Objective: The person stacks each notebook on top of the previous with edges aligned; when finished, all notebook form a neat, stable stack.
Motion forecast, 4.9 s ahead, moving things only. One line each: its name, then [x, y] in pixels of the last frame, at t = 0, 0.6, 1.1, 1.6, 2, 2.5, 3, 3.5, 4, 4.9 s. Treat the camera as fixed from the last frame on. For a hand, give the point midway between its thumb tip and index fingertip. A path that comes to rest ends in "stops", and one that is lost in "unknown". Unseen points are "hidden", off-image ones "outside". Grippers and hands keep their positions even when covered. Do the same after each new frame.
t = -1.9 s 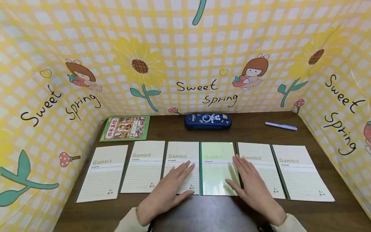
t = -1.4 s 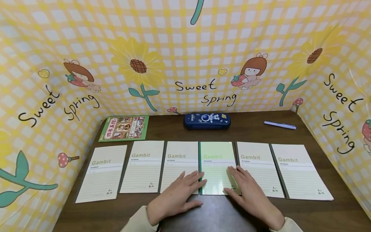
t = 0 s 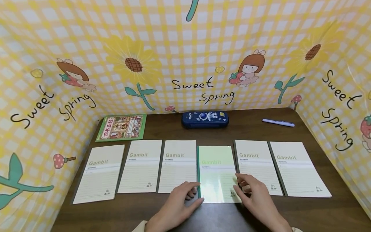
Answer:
green Gambit notebook: [218, 173] [218, 173] [217, 173] [217, 173] [217, 172] [217, 172] [209, 171] [196, 167] [187, 166] [178, 166]
left hand: [197, 191] [191, 192] [189, 187] [191, 186] [194, 186] [193, 186] [185, 185] [171, 182] [163, 182] [157, 185]
right hand: [227, 181] [233, 195] [232, 193] [233, 193] [233, 192] [230, 191] [222, 190] [208, 186] [198, 184] [188, 186]

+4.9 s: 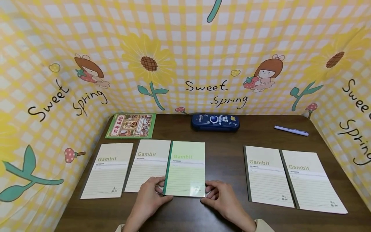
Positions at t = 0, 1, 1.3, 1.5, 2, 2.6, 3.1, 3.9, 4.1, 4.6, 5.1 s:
left hand: [165, 186] [163, 190] [162, 190] [162, 190] [165, 183] [176, 176] [200, 183] [234, 192] [241, 196] [253, 208] [249, 209]
right hand: [196, 190] [195, 192] [195, 192] [195, 192] [196, 192] [206, 189] [222, 190] [249, 190] [256, 191] [265, 194] [261, 194]

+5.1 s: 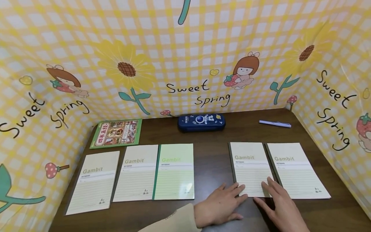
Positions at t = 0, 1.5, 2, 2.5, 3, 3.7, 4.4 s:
cream Gambit notebook: [252, 169] [224, 167] [224, 167] [225, 167] [224, 167] [225, 169] [221, 169]
left hand: [238, 205] [213, 201] [211, 187] [207, 185] [204, 182] [202, 186] [196, 183]
right hand: [250, 190] [225, 188] [233, 181] [240, 181] [241, 179] [237, 182] [232, 183]

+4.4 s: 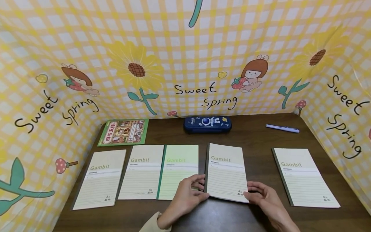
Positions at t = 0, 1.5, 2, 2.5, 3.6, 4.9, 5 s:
cream Gambit notebook: [226, 171] [191, 172] [184, 171] [180, 171] stops
left hand: [201, 184] [169, 190] [162, 189] [158, 190] [158, 191] [183, 184] [188, 185]
right hand: [237, 186] [202, 186] [193, 189] [189, 193] [190, 194] [204, 189] [208, 189]

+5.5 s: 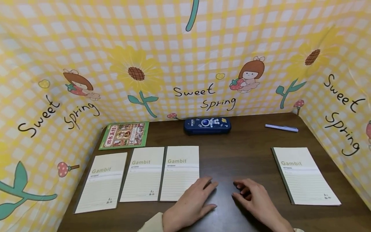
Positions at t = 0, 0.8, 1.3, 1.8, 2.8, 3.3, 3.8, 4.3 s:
cream Gambit notebook: [303, 175] [303, 175] [303, 175] [301, 175] [294, 171] [278, 167] [262, 165] [252, 165]
left hand: [211, 192] [241, 193] [266, 198] [285, 207] [278, 208] [263, 205] [249, 203] [238, 201]
right hand: [225, 186] [258, 185] [281, 185] [297, 189] [294, 189] [278, 186] [263, 186] [251, 187]

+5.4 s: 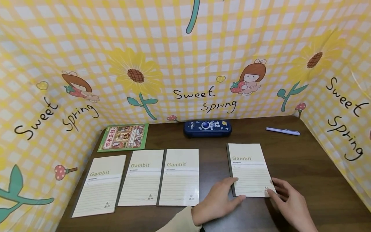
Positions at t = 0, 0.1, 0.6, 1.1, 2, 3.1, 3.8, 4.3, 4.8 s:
cream Gambit notebook: [249, 169] [249, 169] [249, 170] [249, 173] [235, 172] [204, 175] [190, 176] [182, 176] [179, 176]
left hand: [234, 186] [234, 184] [227, 177] [224, 179] [209, 179] [179, 186] [168, 185] [161, 184] [160, 189]
right hand: [261, 182] [262, 182] [262, 184] [262, 187] [244, 188] [215, 189] [200, 191] [191, 194] [189, 194]

